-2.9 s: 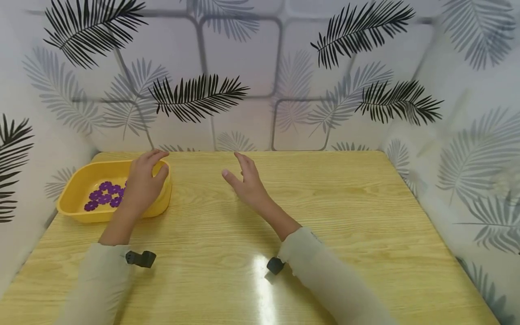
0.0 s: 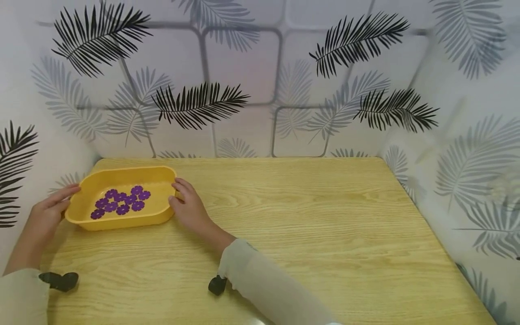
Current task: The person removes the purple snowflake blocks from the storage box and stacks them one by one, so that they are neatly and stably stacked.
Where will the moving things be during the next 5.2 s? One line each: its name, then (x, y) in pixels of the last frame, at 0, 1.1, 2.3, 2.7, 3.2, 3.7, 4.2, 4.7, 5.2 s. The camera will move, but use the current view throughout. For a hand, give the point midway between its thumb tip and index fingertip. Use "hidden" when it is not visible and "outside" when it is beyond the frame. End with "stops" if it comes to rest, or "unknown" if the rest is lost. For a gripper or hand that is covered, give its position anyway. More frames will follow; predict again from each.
yellow plastic storage box: (122, 197) (166, 203) (218, 202) (233, 199) (247, 199) (252, 200) stops
right hand: (180, 187) (221, 190) (264, 189) (278, 188) (290, 190) (294, 191) (292, 178) (269, 182) (260, 191)

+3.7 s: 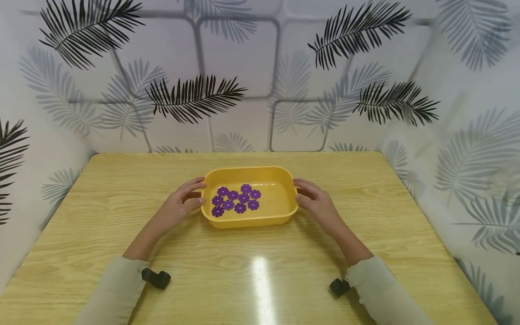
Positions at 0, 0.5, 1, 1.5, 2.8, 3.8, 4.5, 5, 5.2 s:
purple snowflake block: (255, 194) (255, 194) (255, 194) (255, 194) (256, 192) (258, 192) (266, 180) (297, 174) (311, 178)
right hand: (292, 187) (290, 173) (267, 177) (258, 186) (258, 190) (259, 191) (265, 180) (293, 175) (305, 177)

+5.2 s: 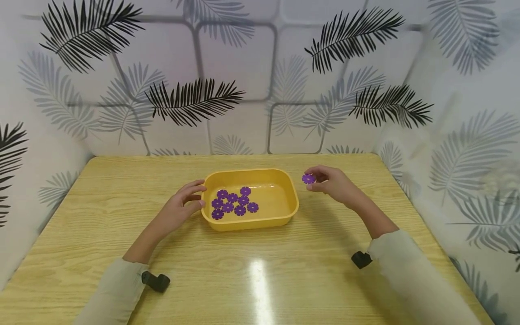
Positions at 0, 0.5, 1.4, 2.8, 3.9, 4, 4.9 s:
purple snowflake block: (309, 179) (319, 193) (315, 202) stops
right hand: (303, 179) (314, 191) (311, 199) (283, 180) (252, 199) (252, 200) (253, 203)

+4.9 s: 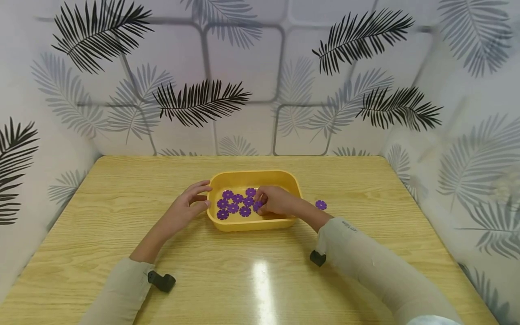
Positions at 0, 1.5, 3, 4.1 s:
purple snowflake block: (258, 206) (259, 195) (308, 185) (322, 202)
right hand: (258, 204) (259, 196) (303, 184) (316, 200)

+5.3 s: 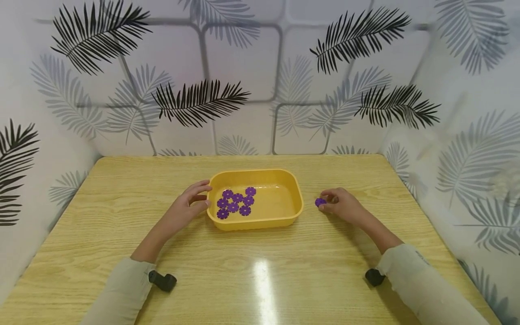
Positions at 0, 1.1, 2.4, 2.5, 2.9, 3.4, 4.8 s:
right hand: (317, 197) (283, 178) (249, 200) (248, 202) (247, 207) (248, 207) (249, 200)

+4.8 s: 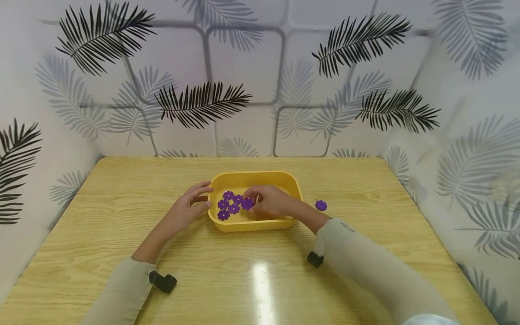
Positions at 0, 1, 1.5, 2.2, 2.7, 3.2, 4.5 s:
purple snowflake block: (247, 203) (302, 181) (325, 185) (324, 201) (323, 204) stops
right hand: (250, 202) (300, 181) (320, 185) (320, 197) (318, 200) stops

